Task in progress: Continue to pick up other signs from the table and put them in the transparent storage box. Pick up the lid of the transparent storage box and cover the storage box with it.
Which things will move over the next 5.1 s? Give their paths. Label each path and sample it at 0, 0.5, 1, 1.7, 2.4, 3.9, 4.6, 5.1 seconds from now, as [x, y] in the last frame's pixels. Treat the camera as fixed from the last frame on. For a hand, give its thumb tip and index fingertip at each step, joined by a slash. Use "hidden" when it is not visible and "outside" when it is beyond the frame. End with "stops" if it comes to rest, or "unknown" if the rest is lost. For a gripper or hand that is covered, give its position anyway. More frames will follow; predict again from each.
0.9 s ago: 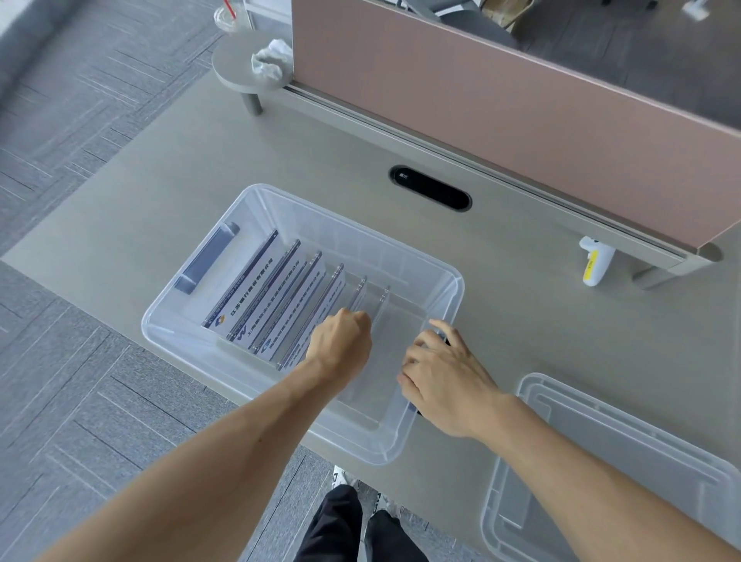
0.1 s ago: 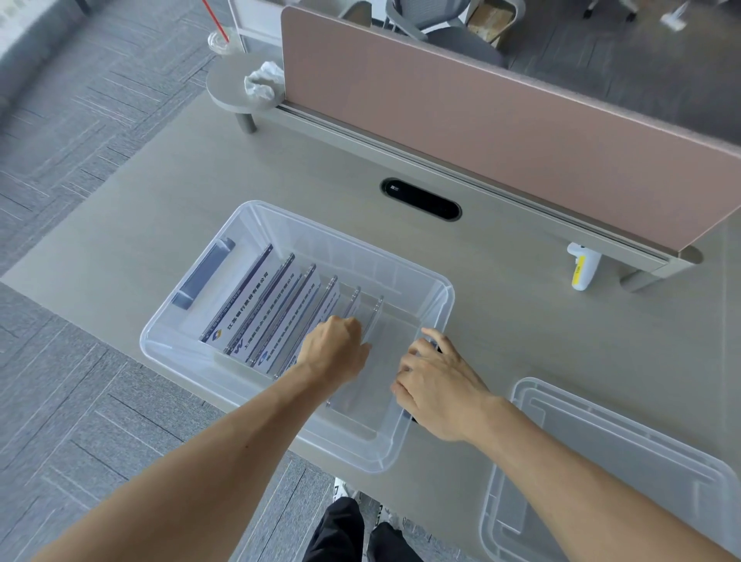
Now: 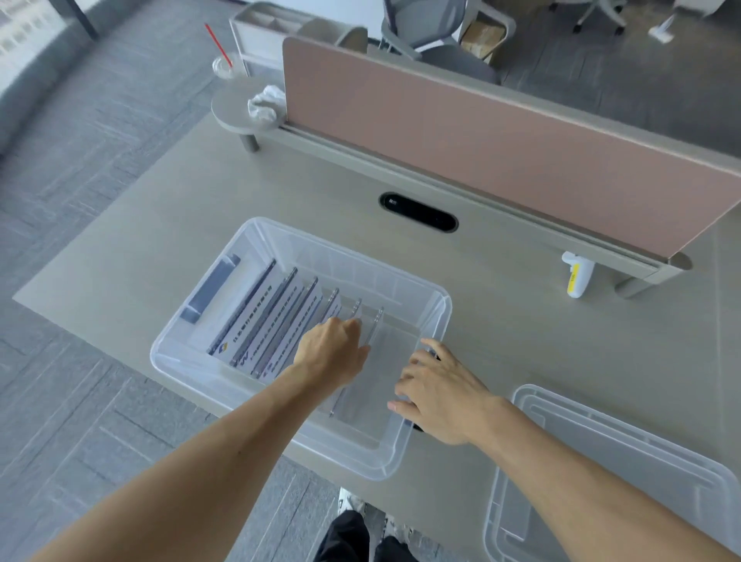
transparent storage box lid: [614, 489] [614, 489] [614, 489] [623, 522] outside [440, 261] [336, 195] [355, 130]
left hand: [369, 342]/[350, 335] [524, 306]/[524, 267] [570, 430]/[561, 404] [514, 439]/[499, 431] [604, 322]/[605, 306] [226, 184]/[259, 167] [206, 135]/[215, 119] [208, 87]/[211, 79]
right hand: [392, 396]/[414, 401] [626, 420]/[622, 394] outside [734, 554]/outside outside [668, 315]/[655, 300] [496, 236]/[497, 228] [535, 190]/[528, 201]

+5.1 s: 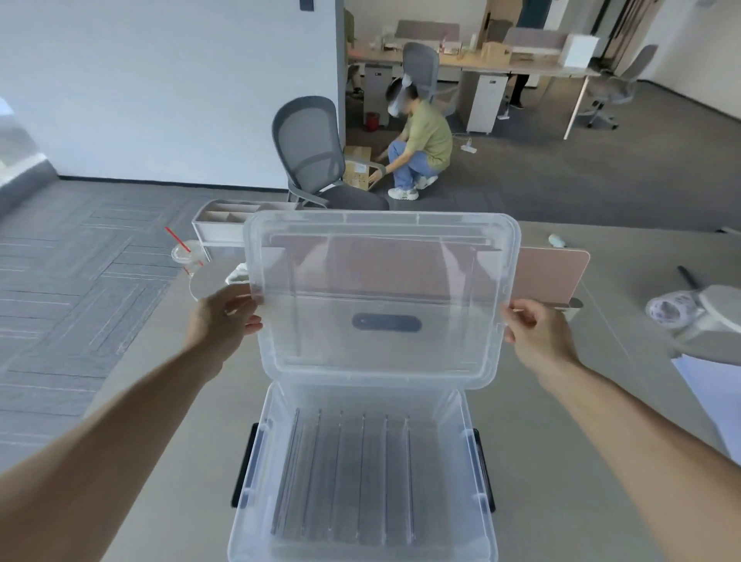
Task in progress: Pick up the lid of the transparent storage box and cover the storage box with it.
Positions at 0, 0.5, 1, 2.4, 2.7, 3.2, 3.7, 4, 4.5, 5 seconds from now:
transparent storage box lid: [381, 299] [374, 352] [372, 406] [366, 469] stops
left hand: [258, 297]/[263, 292] [253, 330]/[257, 320] [263, 389]/[261, 375] [260, 447]/[266, 436] [262, 448]/[261, 434] [270, 444]/[262, 448] [247, 443]/[262, 440] [247, 448]/[261, 436] [258, 452]/[276, 433] [261, 448]/[264, 435]
right hand: [506, 305]/[503, 311] [506, 331]/[495, 345] [477, 396]/[489, 381] [472, 461]/[469, 447] [469, 458]/[469, 442] [464, 456]/[466, 459] [470, 454]/[477, 474] [475, 453]/[486, 472] [483, 457]/[489, 471] [456, 469]/[470, 463]

